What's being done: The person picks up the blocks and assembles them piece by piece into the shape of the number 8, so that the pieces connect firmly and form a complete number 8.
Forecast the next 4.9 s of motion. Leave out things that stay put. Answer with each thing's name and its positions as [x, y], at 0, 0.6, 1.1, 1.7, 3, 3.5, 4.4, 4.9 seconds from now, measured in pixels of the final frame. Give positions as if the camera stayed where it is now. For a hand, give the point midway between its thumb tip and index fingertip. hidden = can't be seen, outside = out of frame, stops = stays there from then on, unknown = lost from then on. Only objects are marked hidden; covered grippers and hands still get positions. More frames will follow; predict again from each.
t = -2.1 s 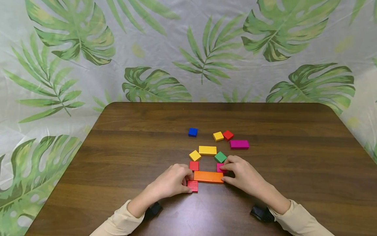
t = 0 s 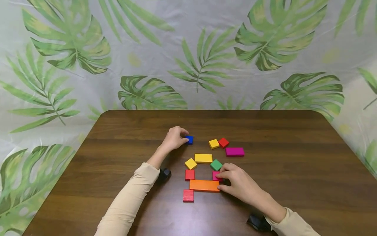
blue square block: [189, 140] [189, 140] [184, 143] [184, 145] [171, 167] [169, 181] [177, 208] [184, 210]
left hand: [191, 137] [193, 138] [188, 141] [187, 143] [174, 164] [172, 178] [177, 206] [182, 208]

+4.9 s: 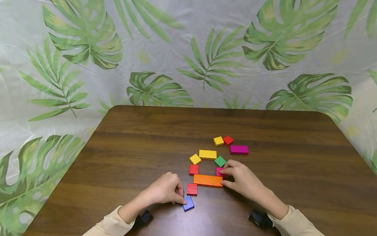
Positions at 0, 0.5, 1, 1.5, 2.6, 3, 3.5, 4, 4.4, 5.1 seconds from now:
left hand: [186, 201] [189, 201] [188, 202] [189, 201] [201, 180] stops
right hand: [222, 178] [223, 178] [223, 178] [223, 177] [224, 179] [223, 179] [224, 179] [230, 165] [231, 143] [232, 142]

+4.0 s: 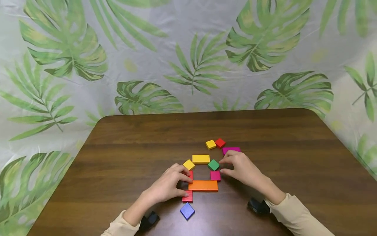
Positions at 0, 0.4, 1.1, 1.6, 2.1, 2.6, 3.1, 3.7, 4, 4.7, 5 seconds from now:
red square block: [220, 143] [220, 143] [221, 143] [226, 151] [231, 161] [233, 172] [231, 184] [227, 189] [224, 194] [220, 196] [219, 196]
magenta rectangular block: [232, 150] [232, 150] [232, 150] [234, 158] [238, 156] [243, 155] [243, 159] stops
right hand: [222, 167] [223, 145] [223, 143] [229, 150] [234, 161] [235, 173] [234, 183] [230, 190] [227, 193] [222, 195] [222, 195]

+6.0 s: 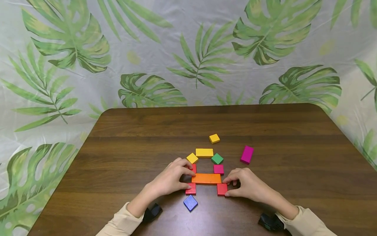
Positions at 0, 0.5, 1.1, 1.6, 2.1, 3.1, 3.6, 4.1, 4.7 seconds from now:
yellow square block: [214, 138] [214, 138] [214, 138] [214, 138] [214, 138] [214, 139] [219, 141] [225, 147] [231, 158]
right hand: [226, 189] [226, 189] [225, 178] [221, 148] [219, 131] [216, 137] [221, 140] [227, 146] [233, 157]

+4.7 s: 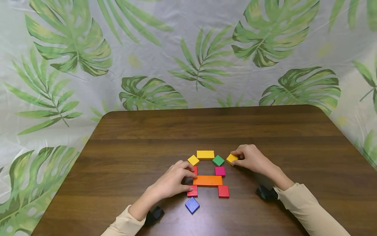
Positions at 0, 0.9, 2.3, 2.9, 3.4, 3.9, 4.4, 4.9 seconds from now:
yellow square block: [232, 159] [239, 181] [231, 204] [225, 205] stops
right hand: [234, 158] [241, 181] [234, 208] [230, 210] [231, 210] [235, 195] [251, 155] [250, 151]

